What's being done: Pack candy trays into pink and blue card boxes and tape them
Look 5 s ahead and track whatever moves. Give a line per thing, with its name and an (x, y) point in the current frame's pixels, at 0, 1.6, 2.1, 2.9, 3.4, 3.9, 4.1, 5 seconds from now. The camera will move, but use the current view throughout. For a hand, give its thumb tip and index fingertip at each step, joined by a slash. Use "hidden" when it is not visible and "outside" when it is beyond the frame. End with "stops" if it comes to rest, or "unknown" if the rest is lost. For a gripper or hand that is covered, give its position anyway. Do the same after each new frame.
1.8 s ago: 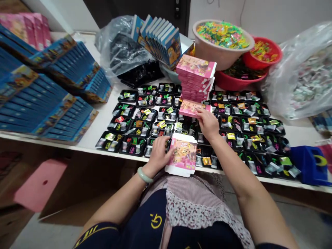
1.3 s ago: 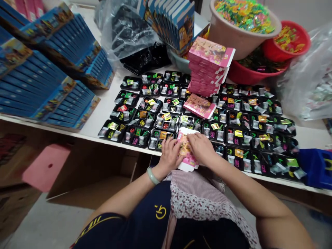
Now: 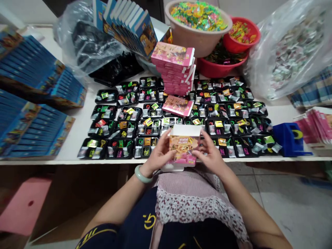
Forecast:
pink card box: (184, 146) hidden hidden (216, 138) (188, 133) (177, 106) (179, 102) (179, 102)
pink card box: (174, 153) (174, 153) (174, 153) (174, 153) (174, 153) (174, 153) (174, 152) (172, 127)
right hand: (193, 152)/(200, 130) (286, 144)/(283, 141) (308, 142)/(305, 145) (242, 145)/(237, 144) (197, 132)/(196, 128) (177, 118)/(176, 114) (171, 142)/(168, 137) (178, 137)/(183, 115)

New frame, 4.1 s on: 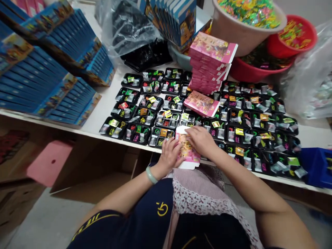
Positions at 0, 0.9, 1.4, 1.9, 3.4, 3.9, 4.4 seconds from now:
pink card box: (188, 147) (197, 123) (201, 157) (204, 166) hidden hidden hidden
left hand: (185, 158)/(183, 145) (185, 128)/(185, 117) (195, 160)/(198, 146) (205, 159)/(208, 156) unknown
right hand: (188, 137)/(185, 132) (203, 134)/(213, 113) (211, 167)/(212, 151) (220, 165)/(219, 164) outside outside outside

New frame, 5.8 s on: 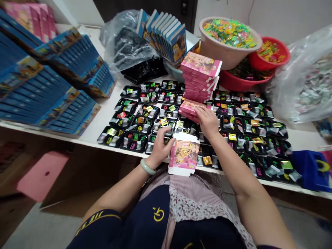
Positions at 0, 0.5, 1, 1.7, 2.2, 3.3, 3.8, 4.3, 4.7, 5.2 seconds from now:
pink card box: (184, 156) (182, 155) (192, 138) (202, 153) (207, 167) hidden hidden (213, 151) (224, 150) (204, 144)
left hand: (174, 139)/(171, 131) (183, 166)/(178, 150) (186, 144)/(190, 130) (193, 155)/(191, 134) (198, 158)/(200, 152) unknown
right hand: (200, 117)/(195, 110) (184, 150)/(181, 144) (192, 136)/(191, 139) (206, 161)/(218, 140) (217, 166)/(217, 157) (302, 172)/(297, 167) outside (329, 183)/(331, 188) (271, 167)/(267, 166) (207, 140)/(209, 130)

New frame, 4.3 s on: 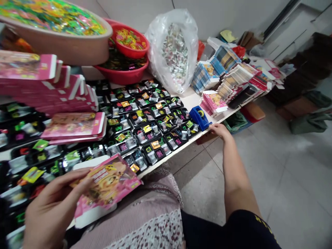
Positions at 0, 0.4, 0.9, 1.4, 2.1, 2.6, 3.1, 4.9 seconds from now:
pink card box: (110, 180) (113, 174) (93, 183) (68, 134) (73, 131) stops
pink card box: outside outside outside outside (53, 230) hidden outside (87, 212)
left hand: (92, 178)/(85, 172) (97, 180)/(93, 173) (70, 189)/(78, 175) (38, 212)/(23, 202) (107, 213)/(87, 200) (38, 220)/(36, 201) (40, 210)/(50, 189) (86, 203)/(87, 199)
right hand: (209, 126)/(210, 128) (164, 152)/(164, 151) (94, 174)/(97, 158) (75, 144)/(65, 140) (94, 194)/(86, 186) (52, 206)/(59, 204) (81, 195)/(87, 158) (148, 176)/(145, 158)

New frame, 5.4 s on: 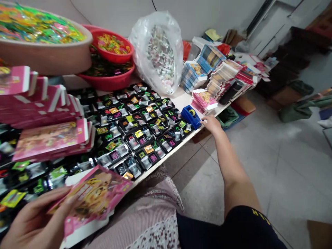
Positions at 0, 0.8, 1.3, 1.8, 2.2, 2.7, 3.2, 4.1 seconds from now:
pink card box: (96, 209) (102, 193) (85, 189) (58, 165) (55, 147) (56, 144) stops
pink card box: (70, 234) (70, 234) (70, 234) (70, 234) (70, 234) (66, 228) (9, 230) (98, 222)
right hand: (200, 122)/(200, 120) (194, 129)/(196, 132) (82, 186)/(81, 165) (73, 172)/(68, 163) (68, 179)/(59, 170) (82, 203)/(76, 204) (21, 225)/(31, 219) (122, 198)/(121, 197)

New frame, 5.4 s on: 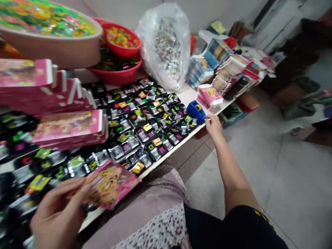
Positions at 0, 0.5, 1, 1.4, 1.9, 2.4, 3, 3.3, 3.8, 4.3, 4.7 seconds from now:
pink card box: (108, 184) (119, 179) (128, 178) (127, 173) (54, 228) hidden outside hidden hidden hidden hidden
left hand: (93, 183)/(84, 182) (101, 176)/(97, 174) (112, 178)/(111, 176) (124, 174)/(126, 156) outside/(31, 233) unknown
right hand: (203, 121)/(202, 119) (208, 115)/(208, 118) (208, 120)/(208, 122) (147, 165)/(142, 159) (93, 199)/(97, 177) unknown

